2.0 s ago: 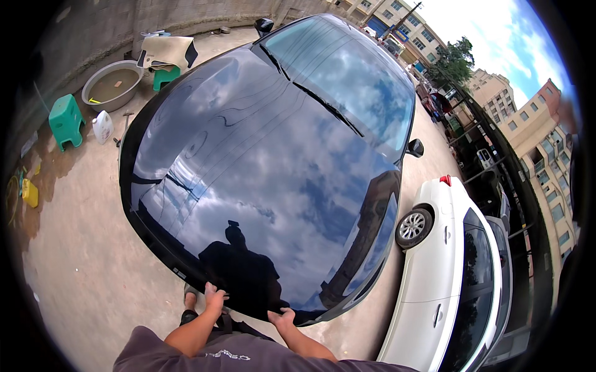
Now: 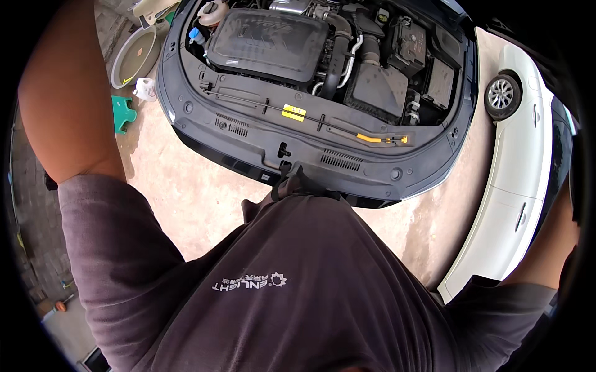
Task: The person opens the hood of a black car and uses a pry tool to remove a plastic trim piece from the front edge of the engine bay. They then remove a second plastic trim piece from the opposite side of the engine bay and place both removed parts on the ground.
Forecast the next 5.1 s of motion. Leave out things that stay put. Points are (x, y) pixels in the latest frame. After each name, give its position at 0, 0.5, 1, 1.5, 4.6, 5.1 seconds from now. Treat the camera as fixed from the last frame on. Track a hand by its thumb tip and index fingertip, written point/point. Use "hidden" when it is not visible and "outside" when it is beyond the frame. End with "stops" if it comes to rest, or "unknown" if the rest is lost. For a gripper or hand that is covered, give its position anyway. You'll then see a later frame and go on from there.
hood prop rod with yellow grip: (307, 119) (307, 119) (325, 125) (334, 83) (171, 12) (171, 12)

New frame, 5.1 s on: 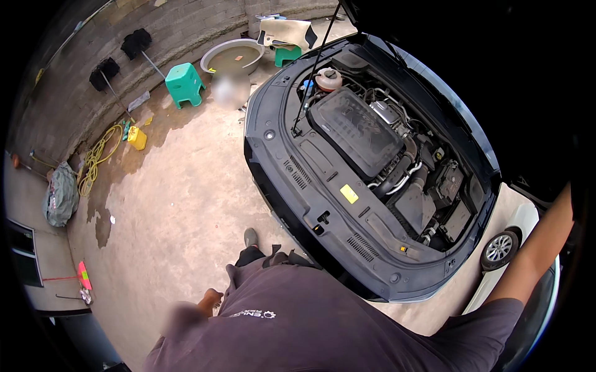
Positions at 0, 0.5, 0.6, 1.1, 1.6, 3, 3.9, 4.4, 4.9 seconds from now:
black car hood: (459, 39) (449, 30) (440, 34) stops
left hand: (223, 292)/(220, 298) (185, 254)/(186, 257) (175, 253)/(176, 256) (176, 206)/(175, 209) (154, 157)/(155, 161) (199, 87)/(197, 89) (203, 90)/(201, 93) (200, 94)/(198, 96) (201, 95)/(198, 98)

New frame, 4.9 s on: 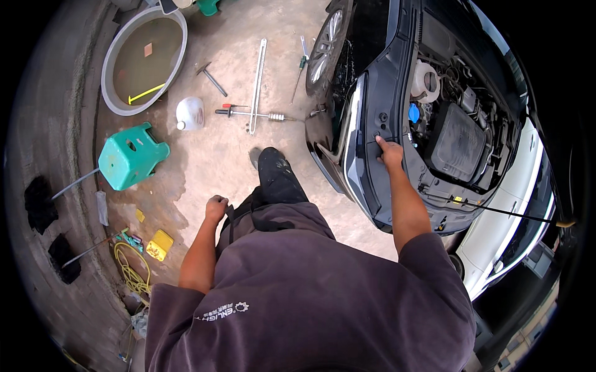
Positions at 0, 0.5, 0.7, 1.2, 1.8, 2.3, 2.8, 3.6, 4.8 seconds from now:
flat metal pry tool: (304, 46) (304, 46) (304, 46) (304, 46) (304, 46) (304, 46) (304, 46) (291, 66) (365, 168)
green-handled screwdriver: (301, 71) (301, 71) (301, 71) (301, 71) (301, 71) (301, 71) (301, 71) (297, 90) (308, 89)
left hand: (227, 199)/(225, 203) (245, 196)/(242, 198) (250, 199)/(246, 199) (267, 196)/(258, 192) (258, 193)/(252, 191) (259, 192)/(252, 191) (251, 190)/(245, 189) (234, 181)/(231, 181) (237, 175)/(232, 175)
right hand: (377, 137)/(381, 147) (373, 140)/(374, 150) (323, 129)/(328, 132) (290, 114)/(293, 113) (296, 97)/(299, 97) (250, 103)/(251, 101) (285, 78)/(287, 77) (296, 71)/(299, 73) (354, 147)/(357, 145)

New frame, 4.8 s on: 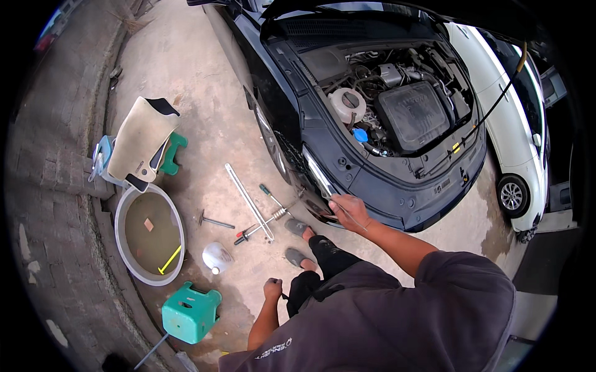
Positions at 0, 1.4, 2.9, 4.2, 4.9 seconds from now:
flat metal pry tool: (348, 215) (332, 148) (322, 140) (321, 120) (318, 139)
left hand: (280, 281)/(277, 283) (299, 144)/(298, 139) (290, 96)/(296, 93) (292, 93)/(298, 90) (299, 108)/(304, 108)
right hand: (332, 206)/(334, 202) (337, 170)/(337, 162) (326, 156)/(329, 151) (328, 135)/(329, 131) (320, 154)/(323, 147)

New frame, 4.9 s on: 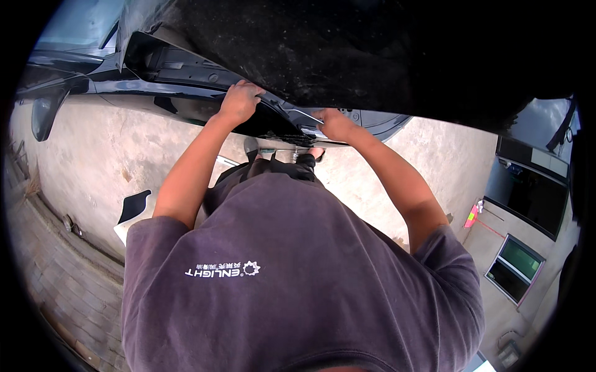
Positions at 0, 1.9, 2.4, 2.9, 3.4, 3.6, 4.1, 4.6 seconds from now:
flat metal pry tool: (309, 116) (363, 134) (363, 132) (365, 132) (366, 124) (374, 127) (359, 135) (358, 139)
left hand: (258, 101)/(261, 95) (304, 130)/(307, 134) (320, 118)/(318, 119) (281, 127)/(279, 128) (286, 132)/(284, 131) (291, 131)/(289, 131) (304, 133)/(301, 135) (344, 123)/(339, 120)
right hand: (320, 126)/(314, 114) (367, 147)/(366, 144) (368, 150)/(365, 148) (370, 147)/(367, 147) (371, 137)/(368, 135) (380, 137)/(377, 137) (359, 135)/(358, 139) (350, 134)/(352, 143)

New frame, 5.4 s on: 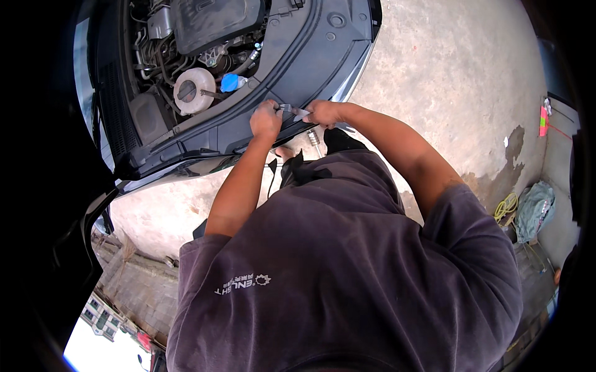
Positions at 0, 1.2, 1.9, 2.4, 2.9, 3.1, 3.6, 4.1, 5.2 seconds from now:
flat metal pry tool: (302, 113) (262, 77) (269, 75) (279, 74) (276, 93) (236, 119) (192, 119) (191, 117) (216, 114)
small black plastic clip: hidden (249, 83) (250, 87) (256, 119) (265, 161) hidden hidden hidden hidden
left hand: (281, 112)/(274, 109) (261, 119)/(266, 123) (256, 87)/(250, 85) (252, 85)/(251, 87) (262, 158)/(260, 158) (251, 203)/(252, 205) (213, 208)/(220, 210) (196, 190)/(200, 189) (179, 120)/(181, 115)
right hand: (304, 120)/(310, 121) (274, 74)/(275, 72) (272, 75)/(286, 70) (283, 78)/(296, 83) (280, 103)/(290, 101) (241, 126)/(253, 121) (196, 118)/(205, 112) (189, 109)/(196, 102) (216, 116)/(226, 120)

